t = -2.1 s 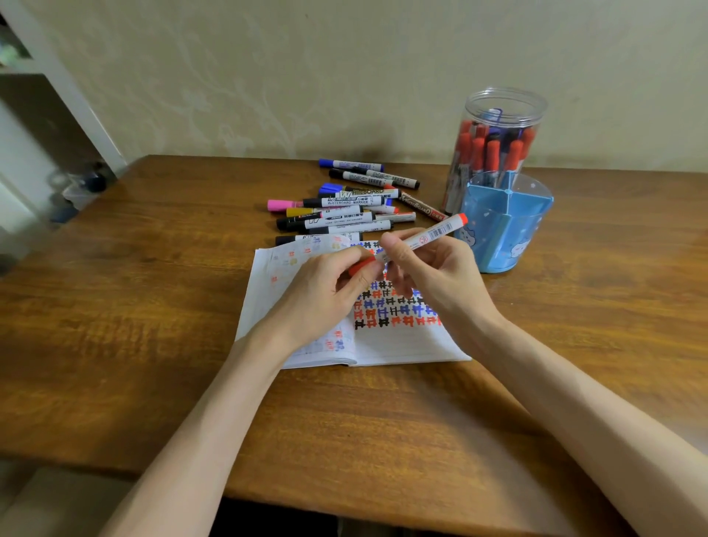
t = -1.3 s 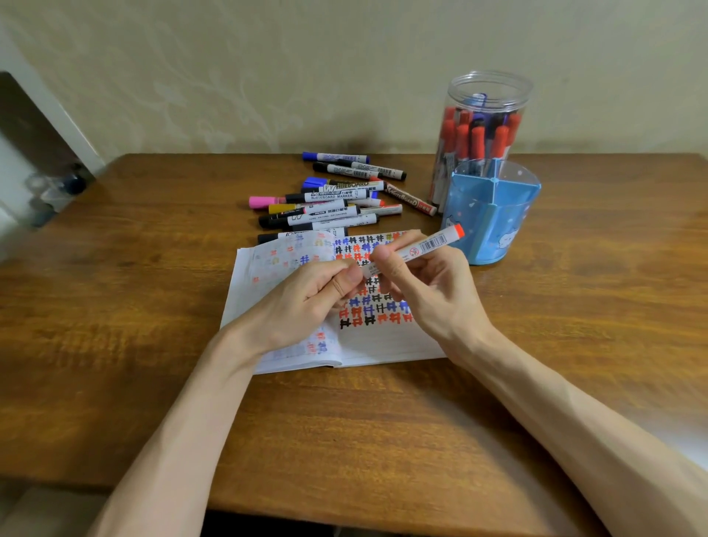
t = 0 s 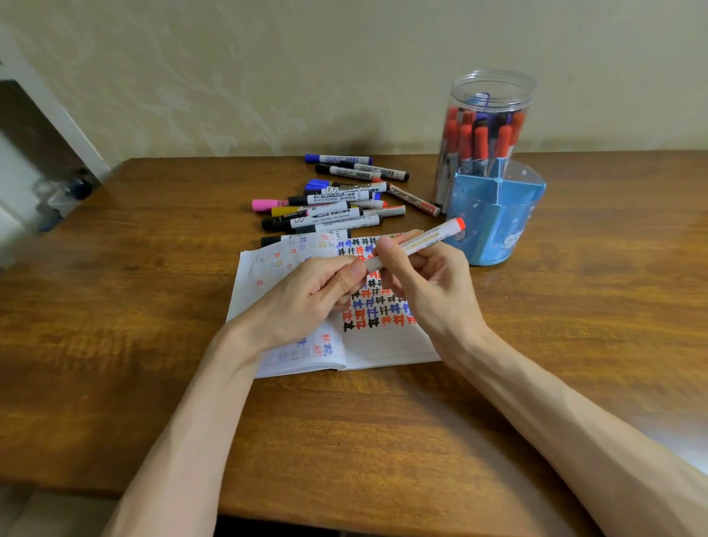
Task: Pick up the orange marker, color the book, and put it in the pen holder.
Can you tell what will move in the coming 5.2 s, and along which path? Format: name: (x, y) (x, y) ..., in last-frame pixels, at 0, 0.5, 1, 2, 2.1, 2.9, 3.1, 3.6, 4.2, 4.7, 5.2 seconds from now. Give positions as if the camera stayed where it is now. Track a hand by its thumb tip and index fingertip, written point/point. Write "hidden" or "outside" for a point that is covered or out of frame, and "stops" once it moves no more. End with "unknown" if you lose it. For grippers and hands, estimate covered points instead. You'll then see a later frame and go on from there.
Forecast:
orange marker with white barrel: (415, 245) (414, 246) (420, 249) (439, 240) (445, 237) (381, 277) (378, 281) stops
orange marker cap: (353, 274) (354, 274) (349, 282) (339, 297) (338, 299) (318, 292) (312, 287) (311, 287) (310, 289) (310, 284) (308, 278)
left hand: (367, 263)/(354, 298) (373, 282)/(377, 270) (370, 274)/(367, 297) (354, 307)/(357, 298) (354, 309)/(353, 301) (329, 299)/(332, 283) (324, 293)/(323, 281) (323, 296)/(325, 279) (323, 298)/(324, 281) (320, 294)/(324, 272) (321, 290)/(322, 267)
right hand: (383, 239)/(375, 265) (378, 240)/(374, 262) (380, 243)/(382, 269) (404, 229)/(403, 256) (412, 225)/(408, 251) (349, 290)/(353, 300) (347, 294)/(350, 302) (345, 295)/(348, 303) (342, 302)/(349, 309) (345, 301)/(352, 314) (347, 299)/(352, 308)

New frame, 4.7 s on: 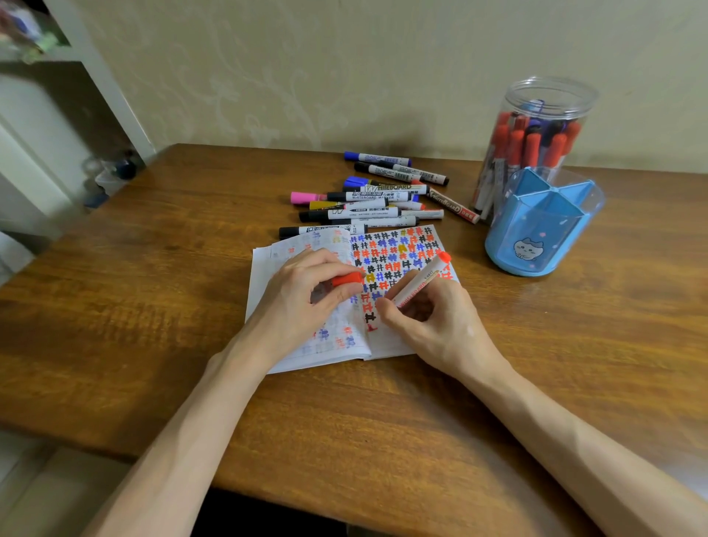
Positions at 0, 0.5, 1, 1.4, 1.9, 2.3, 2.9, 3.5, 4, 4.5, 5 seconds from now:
orange marker with white barrel: (414, 287) (416, 284) (416, 285) (451, 255) (443, 257) (425, 264) (416, 268) (429, 255) (472, 164) (520, 161) (529, 188)
orange marker cap: (347, 279) (347, 274) (344, 267) (356, 274) (360, 274) (358, 274) (357, 276) (369, 265) (418, 163) (491, 127) (524, 146)
left hand: (357, 290)/(360, 269) (359, 286)/(360, 264) (351, 274)/(357, 257) (358, 283)/(360, 264) (362, 284)/(359, 267) (361, 284)/(366, 264) (360, 282)/(370, 259) (373, 274)/(383, 256) (430, 172)/(430, 157) (502, 139)/(501, 134) (527, 162)/(525, 142)
right hand: (381, 299)/(387, 313) (383, 298)/(388, 308) (384, 296)/(389, 308) (412, 257)/(414, 266) (415, 253)/(408, 264) (412, 257)/(400, 268) (407, 270)/(395, 274) (414, 262)/(404, 262) (471, 247)/(471, 235) (475, 243)/(470, 238) (476, 242)/(469, 238)

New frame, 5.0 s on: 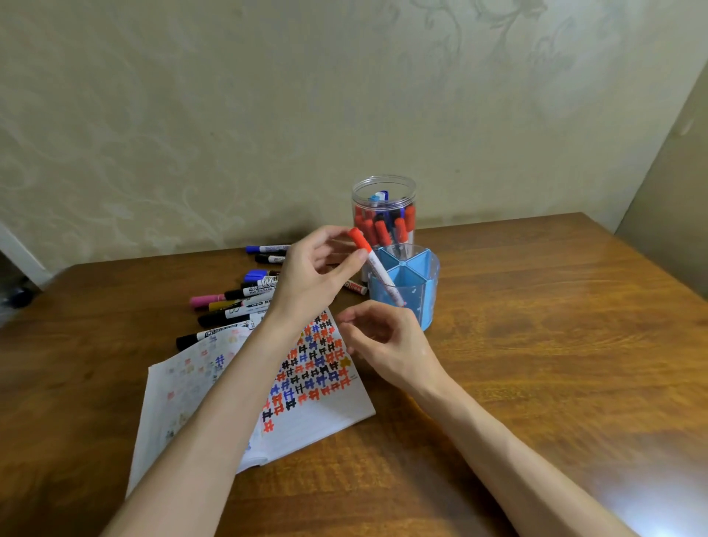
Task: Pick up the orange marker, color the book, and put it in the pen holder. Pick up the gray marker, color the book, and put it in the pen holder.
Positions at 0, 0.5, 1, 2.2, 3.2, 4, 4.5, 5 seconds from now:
orange marker with white barrel: (378, 268) (385, 290) stops
orange marker cap: (360, 239) (376, 268) stops
thick gray marker with black ends: (219, 331) (219, 331) (221, 331) (326, 337) (311, 368) stops
thick black marker cap: (186, 342) (184, 342) (183, 342) (277, 361) (241, 369) stops
left hand: (363, 252)/(360, 237) (255, 319)/(254, 302) (197, 340)/(197, 321) (278, 365)/(289, 361) (252, 374)/(257, 357) stops
right hand: (345, 322)/(340, 319) (335, 332)/(332, 330) (325, 340)/(321, 338) (291, 336)/(298, 365) (276, 388)/(280, 393) (274, 391)/(287, 392) stops

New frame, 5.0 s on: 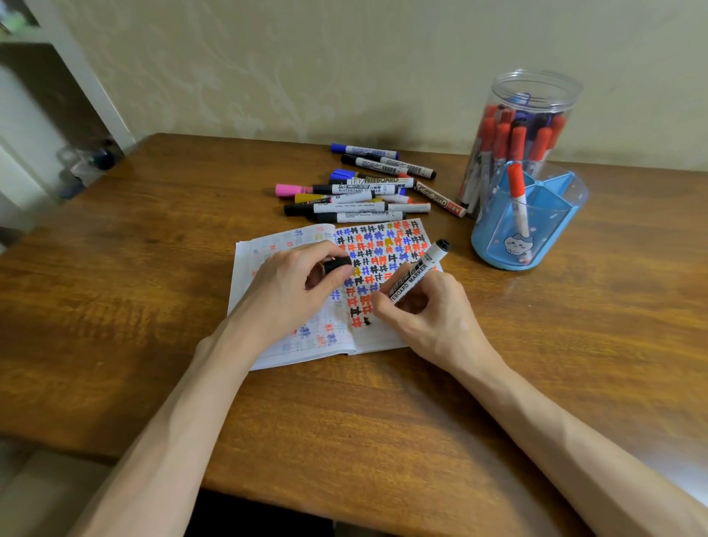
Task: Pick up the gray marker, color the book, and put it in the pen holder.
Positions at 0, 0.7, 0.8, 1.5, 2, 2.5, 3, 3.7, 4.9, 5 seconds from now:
thick gray marker with black ends: (413, 277) (441, 258) (447, 251) (425, 257) (438, 233) (531, 154) (537, 182) (538, 177) (546, 203) (549, 204)
thick black marker cap: (337, 264) (349, 260) (354, 264) (361, 264) (378, 233) (479, 136) (517, 140) (529, 147) (555, 168) (560, 169)
left hand: (350, 271)/(350, 256) (351, 266)/(363, 249) (354, 274)/(367, 251) (359, 273)/(371, 245) (382, 240)/(389, 220) (484, 146)/(487, 133) (525, 151)/(528, 139) (429, 185)/(438, 167) (543, 170)/(554, 129) (548, 172)/(561, 128)
right hand: (373, 292)/(381, 297) (396, 259)/(398, 268) (404, 248)/(406, 256) (405, 247)/(388, 257) (424, 233)/(408, 236) (444, 243)/(442, 223) (459, 235)/(456, 218) (485, 219)/(495, 186) (478, 250)/(469, 241) (477, 248)/(470, 241)

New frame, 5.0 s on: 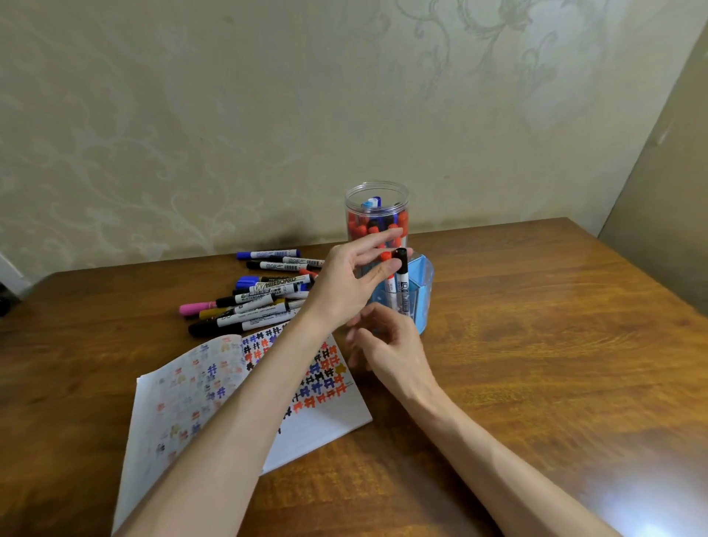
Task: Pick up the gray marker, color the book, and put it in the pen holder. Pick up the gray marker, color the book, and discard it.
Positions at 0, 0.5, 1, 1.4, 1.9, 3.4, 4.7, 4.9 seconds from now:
thick black marker cap: (400, 260) (414, 266) stops
slim gray marker with black cap: (240, 318) (242, 318) (244, 317) (248, 308) (325, 338) (317, 365) (314, 369) (320, 364)
slim black marker cap: (202, 327) (206, 331) (209, 334) (211, 326) (278, 363) (250, 369) (249, 365) (258, 366)
left hand: (394, 264)/(395, 228) (271, 290)/(270, 274) (217, 332)/(215, 317) (226, 325)/(225, 312) (288, 371)/(297, 358) (258, 371)/(267, 355) (254, 366)/(264, 350) (259, 375)/(269, 348)
right hand: (359, 335)/(349, 332) (328, 342)/(322, 325) (308, 348)/(309, 329) (302, 352)/(304, 336) (297, 344)/(292, 360) (289, 386)/(289, 392) (288, 393)/(291, 397) (294, 384)/(295, 391)

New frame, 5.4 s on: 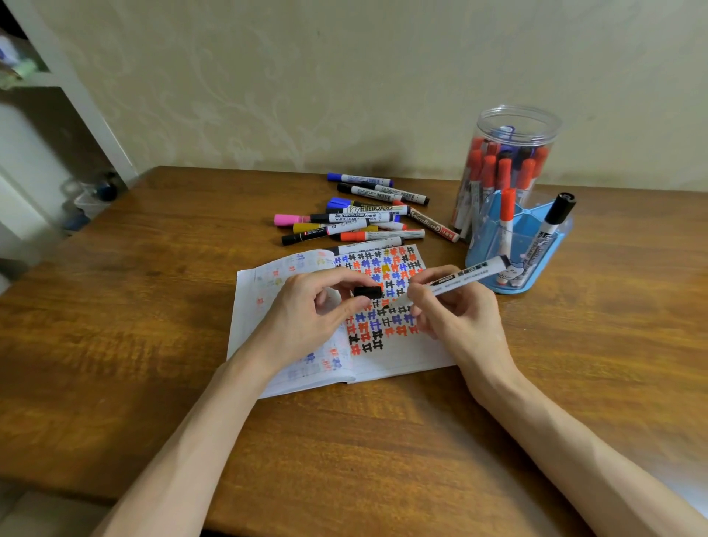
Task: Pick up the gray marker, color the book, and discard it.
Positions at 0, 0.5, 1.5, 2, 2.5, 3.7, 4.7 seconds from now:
slim gray marker with black cap: (457, 279) (445, 280) (432, 278) (422, 194) (485, 194) (505, 225) (516, 239)
slim black marker cap: (367, 292) (366, 290) (371, 287) (366, 213) (447, 167) (504, 197) (533, 211)
left hand: (364, 303)/(374, 281) (366, 300)/(374, 282) (373, 292)/(382, 269) (375, 222)/(375, 204) (463, 168)/(461, 169) (507, 202)/(507, 174) (340, 254)/(333, 241)
right hand: (412, 286)/(413, 290) (410, 284)/(409, 279) (416, 275)/(401, 302) (434, 279)/(435, 258) (437, 277)/(434, 263) (437, 278)/(432, 267) (428, 285)/(422, 273)

